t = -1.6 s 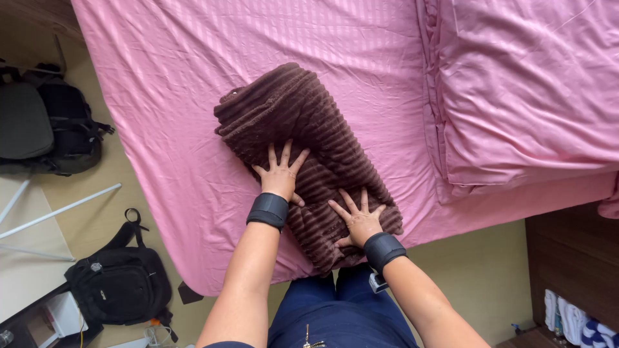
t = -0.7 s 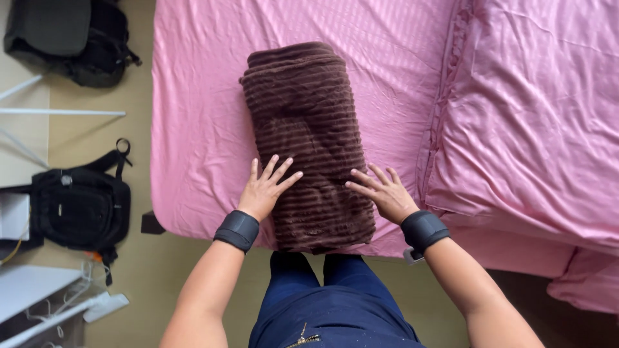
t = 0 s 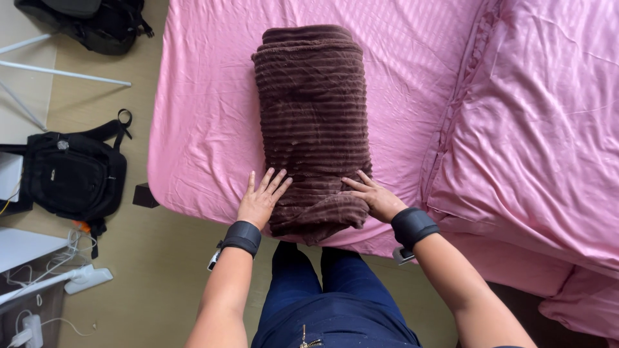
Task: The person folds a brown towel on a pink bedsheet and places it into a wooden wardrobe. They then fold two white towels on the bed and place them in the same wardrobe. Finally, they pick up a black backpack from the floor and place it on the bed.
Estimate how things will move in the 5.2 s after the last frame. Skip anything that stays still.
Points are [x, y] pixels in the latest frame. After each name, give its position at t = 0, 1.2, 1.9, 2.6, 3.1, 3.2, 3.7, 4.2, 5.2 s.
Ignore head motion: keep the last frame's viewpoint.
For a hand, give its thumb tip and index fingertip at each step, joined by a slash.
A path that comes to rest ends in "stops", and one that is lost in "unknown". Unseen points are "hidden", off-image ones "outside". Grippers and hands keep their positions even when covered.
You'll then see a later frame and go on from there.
brown ribbed towel: [313, 133] [358, 178] [358, 160] [344, 166] [343, 161] [343, 160] [345, 162] [331, 173] [348, 162]
left hand: [260, 196]/[291, 177] [307, 187]/[281, 157] [359, 200]/[350, 151] [340, 218]/[338, 149] [334, 210]/[336, 150] [333, 210]/[337, 149] [322, 212]/[338, 166] [306, 208]/[315, 190] [337, 216]/[353, 152]
right hand: [360, 204]/[342, 193] [425, 169]/[400, 186] [395, 168]/[429, 135] [351, 218]/[346, 153] [340, 211]/[343, 155] [348, 190]/[359, 149] [406, 128]/[384, 148] [376, 180]/[372, 173] [354, 190]/[369, 130]

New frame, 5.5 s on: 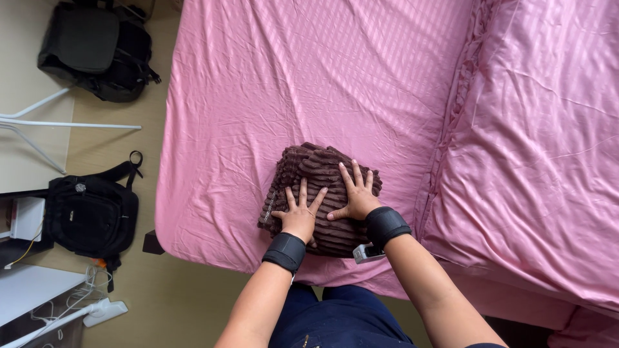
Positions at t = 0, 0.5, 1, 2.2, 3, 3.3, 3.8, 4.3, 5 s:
brown ribbed towel: [320, 198] [321, 195] [319, 198] [300, 232] [298, 233] [298, 233] [288, 270] [265, 293] [265, 337]
left hand: [312, 246]/[327, 187] [314, 233]/[328, 183] [312, 232]/[326, 184] [301, 293]/[307, 255] [251, 248]/[237, 231] [256, 247]/[249, 237] [296, 319]/[274, 266] [206, 340]/[216, 305] outside/[209, 347]
right hand: [329, 221]/[342, 165] [329, 215]/[342, 161] [352, 183]/[374, 162] [337, 232]/[335, 217] [331, 227]/[332, 209] [343, 230]/[356, 215] [324, 295]/[326, 252] outside [255, 341]/[189, 337]

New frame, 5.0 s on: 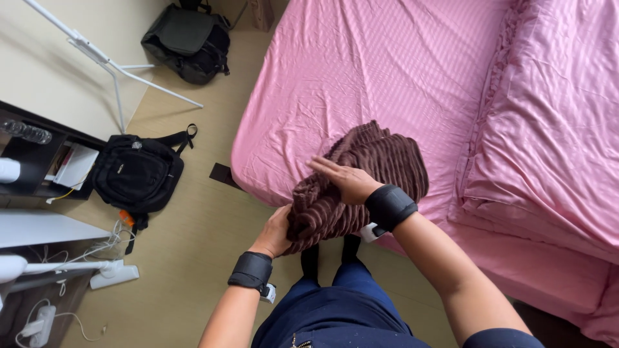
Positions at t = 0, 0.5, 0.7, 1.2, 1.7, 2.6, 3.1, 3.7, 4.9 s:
brown ribbed towel: [356, 186] [370, 193] [386, 182] [437, 116] [410, 176] [418, 193] [423, 192] [405, 180] [434, 150]
left hand: [306, 230]/[299, 202] [332, 216]/[344, 209] [341, 184]/[333, 139] [389, 135]/[395, 98] [376, 192]/[381, 188] [431, 152]/[441, 159] [448, 176]/[462, 185] [361, 177]/[387, 178] [417, 131]/[424, 113]
right hand: [346, 190]/[311, 158] [379, 207]/[352, 190] [406, 186]/[400, 165] [490, 127]/[494, 100] [435, 221]/[422, 205] [442, 249]/[431, 233] [443, 244]/[433, 223] [420, 233]/[407, 214] [452, 174]/[441, 181]

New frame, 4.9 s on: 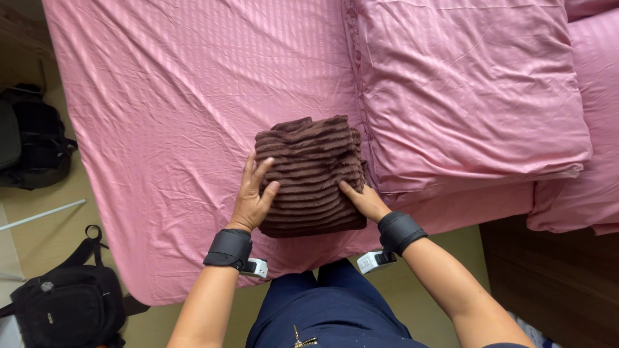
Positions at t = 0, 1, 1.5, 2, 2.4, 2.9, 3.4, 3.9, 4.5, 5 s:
brown ribbed towel: [309, 177] [313, 179] [312, 196] [337, 298] outside outside outside outside outside outside
left hand: [274, 185]/[268, 158] [292, 184]/[272, 170] [287, 202]/[267, 192] [304, 301]/[297, 279] [361, 344]/[349, 315] outside outside outside outside/[476, 332] outside/[494, 342]
right hand: [343, 183]/[341, 183] [338, 172]/[349, 157] [340, 189]/[353, 170] [367, 303]/[375, 276] outside/[419, 336] outside outside outside outside outside

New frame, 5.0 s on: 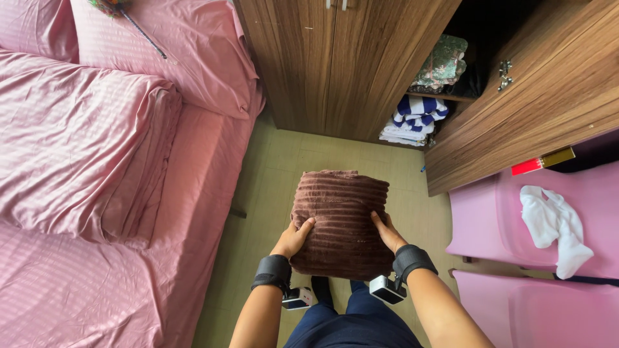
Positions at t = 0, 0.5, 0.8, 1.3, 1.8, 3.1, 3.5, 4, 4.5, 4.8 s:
brown ribbed towel: [340, 224] [330, 239] [325, 245] [320, 250] [357, 209] outside outside outside outside outside
left hand: [311, 220]/[301, 217] [299, 235]/[290, 231] [293, 244]/[285, 238] [289, 251]/[279, 249] [329, 202]/[318, 202] outside outside outside outside outside
right hand: [373, 212]/[380, 211] [363, 226]/[370, 223] [358, 232]/[366, 229] [352, 239]/[364, 234] [388, 200]/[392, 198] outside outside outside outside outside

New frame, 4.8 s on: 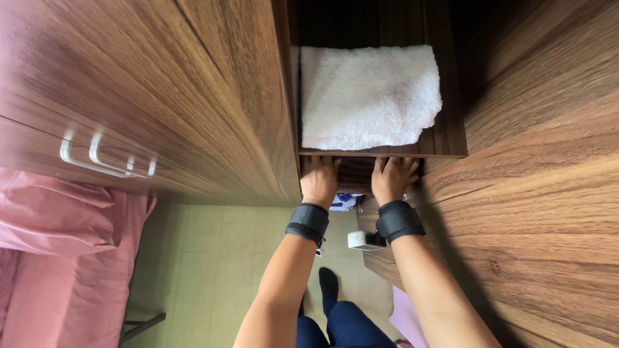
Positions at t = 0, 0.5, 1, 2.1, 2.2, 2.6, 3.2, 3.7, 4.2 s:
brown ribbed towel: [356, 174] [351, 174] [350, 168] [385, 187] stops
left hand: [338, 160]/[326, 152] [334, 186]/[340, 161] [332, 183]/[338, 157] [336, 340]/[344, 318] outside/[349, 338] outside outside outside outside
right hand: [380, 156]/[395, 154] [342, 184]/[356, 157] [343, 180]/[364, 151] [364, 333]/[378, 305] outside/[389, 327] outside outside outside outside

